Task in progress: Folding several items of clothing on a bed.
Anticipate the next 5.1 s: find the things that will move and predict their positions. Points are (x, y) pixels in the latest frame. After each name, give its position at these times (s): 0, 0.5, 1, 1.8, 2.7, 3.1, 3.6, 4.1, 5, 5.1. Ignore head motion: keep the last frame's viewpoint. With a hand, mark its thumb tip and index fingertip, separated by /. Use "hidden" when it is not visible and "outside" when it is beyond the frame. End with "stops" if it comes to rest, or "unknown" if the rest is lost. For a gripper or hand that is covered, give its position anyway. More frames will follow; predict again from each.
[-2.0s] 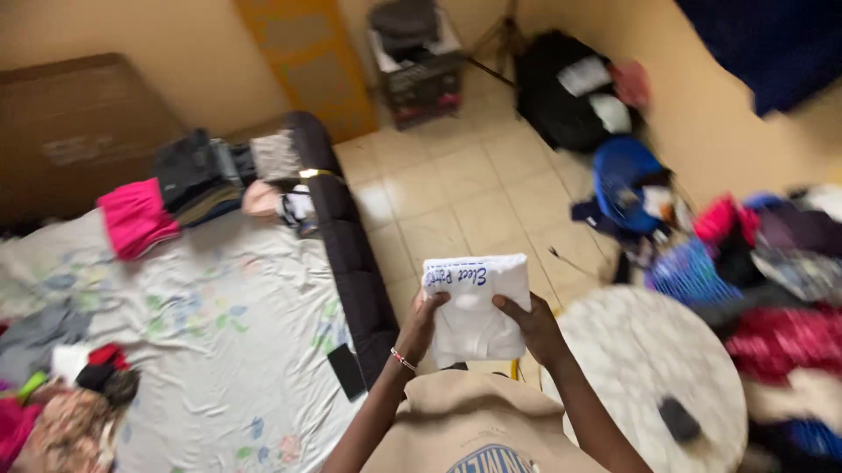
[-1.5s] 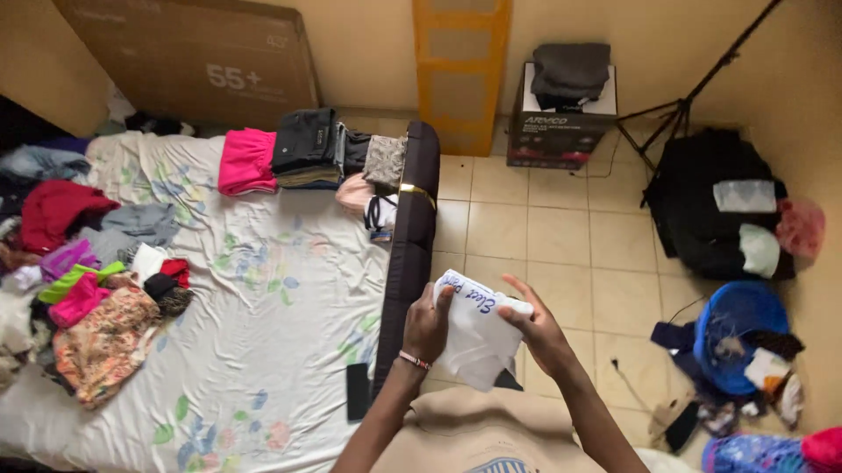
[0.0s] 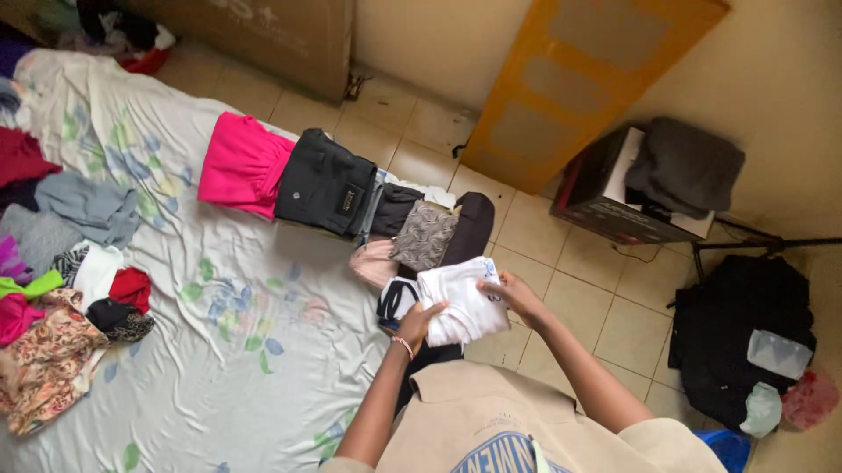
white T-shirt with blue lettering: (462, 301) (434, 246) (427, 244) (421, 231) stops
left hand: (445, 303)/(447, 299) (438, 273)/(437, 268) (436, 288)/(434, 291) (425, 294)/(419, 288) outside outside outside outside outside outside
right hand: (478, 283)/(483, 279) (443, 228)/(443, 215) (454, 239)/(461, 213) (473, 290)/(475, 278) outside outside outside outside outside outside

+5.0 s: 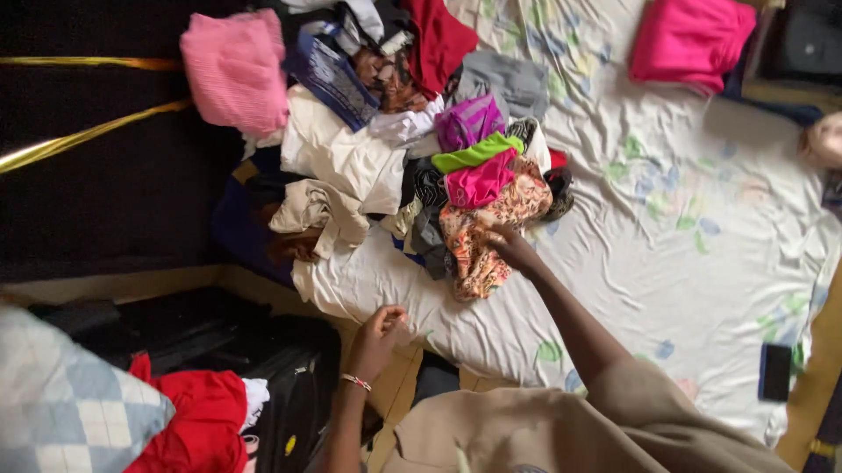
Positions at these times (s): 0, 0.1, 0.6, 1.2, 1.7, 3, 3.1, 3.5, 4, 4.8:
pink crop top with white straps: (479, 181) (479, 181) (521, 207) (638, 354) (666, 450) outside outside outside outside outside
left hand: (404, 318)/(403, 312) (392, 305)/(391, 300) (418, 281)/(420, 277) (614, 391)/(602, 377) outside outside outside outside unknown
right hand: (486, 239)/(487, 227) (476, 225)/(480, 212) (549, 225)/(531, 215) (837, 459)/(772, 414) outside outside outside outside outside outside

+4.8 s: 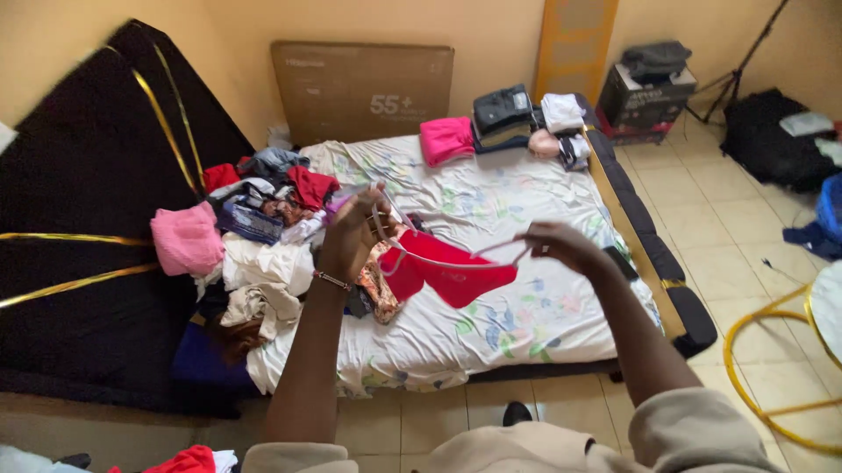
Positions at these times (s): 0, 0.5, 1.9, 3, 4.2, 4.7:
pink crop top with white straps: (445, 269) (518, 233) (521, 235) (518, 239) (516, 234) (522, 240)
left hand: (373, 194)/(387, 190) (442, 202)/(446, 204) (490, 240)/(486, 233) (480, 239)/(473, 243) (497, 259)/(493, 257) (498, 269)/(495, 263)
right hand: (526, 236)/(520, 240) (607, 173)/(596, 178) (544, 225)/(542, 217) (528, 241)/(528, 234) (501, 262)/(498, 261) (534, 276)/(528, 269)

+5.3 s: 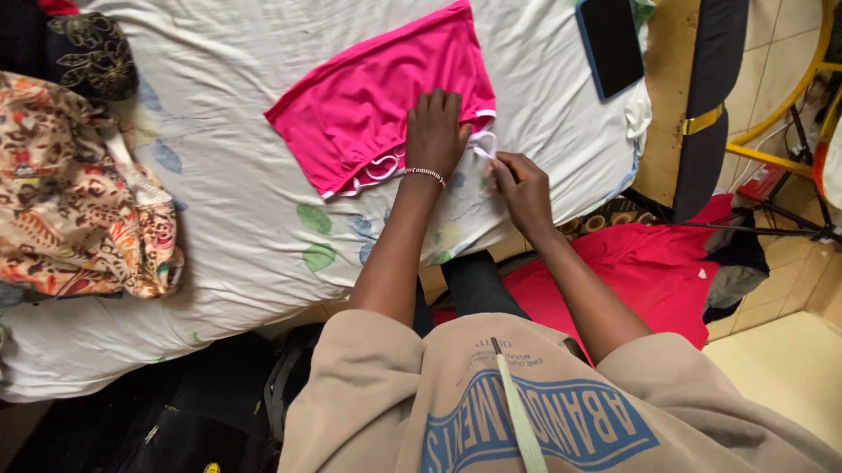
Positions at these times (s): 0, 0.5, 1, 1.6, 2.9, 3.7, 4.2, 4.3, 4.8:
pink crop top with white straps: (388, 102) (391, 99) (369, 96) (367, 115) (367, 94) (353, 103) (357, 93) (361, 102) (386, 138)
left hand: (468, 127)/(454, 106) (465, 124)/(458, 114) (256, 162)/(261, 163) (269, 120)/(268, 126) (451, 31)/(416, 33) (305, 101)/(303, 104) (295, 80)/(296, 85) (301, 95)/(300, 97) (344, 181)/(340, 175)
right hand: (494, 165)/(492, 158) (480, 133)/(470, 123) (394, 189)/(388, 181) (316, 197)/(325, 189) (437, 107)/(455, 88) (414, 110)/(420, 96) (393, 36)/(392, 37) (405, 54)/(405, 53) (459, 130)/(451, 124)

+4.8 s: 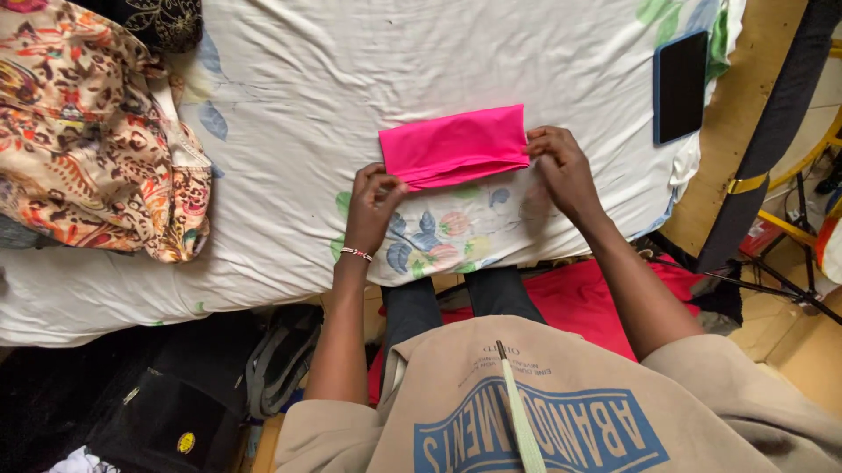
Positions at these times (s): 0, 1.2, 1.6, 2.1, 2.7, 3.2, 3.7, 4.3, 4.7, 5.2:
pink crop top with white straps: (454, 147) outside outside outside outside outside outside hidden outside outside
left hand: (401, 185)/(396, 178) outside outside outside outside unknown
right hand: (536, 154)/(527, 145) outside outside outside outside unknown

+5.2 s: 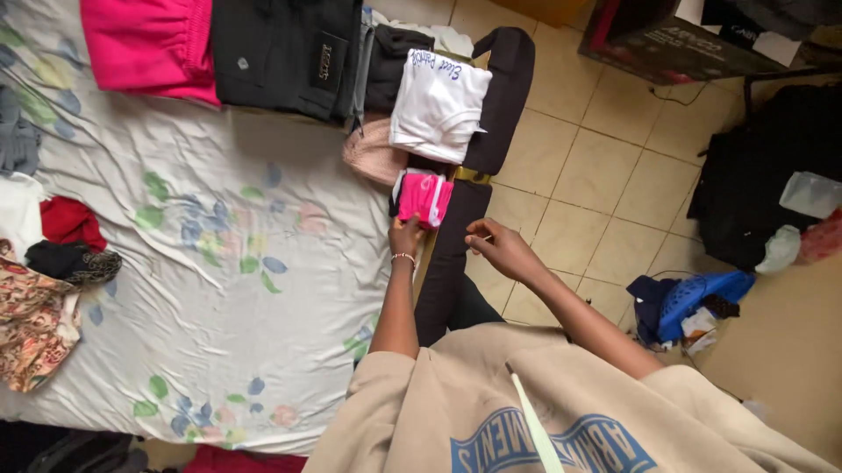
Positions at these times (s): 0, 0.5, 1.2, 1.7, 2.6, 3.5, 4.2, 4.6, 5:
left hand: (419, 216)/(415, 214) (407, 268)/(405, 268) outside outside outside outside outside outside outside
right hand: (469, 242)/(471, 236) (461, 258)/(463, 251) outside outside outside outside outside outside outside

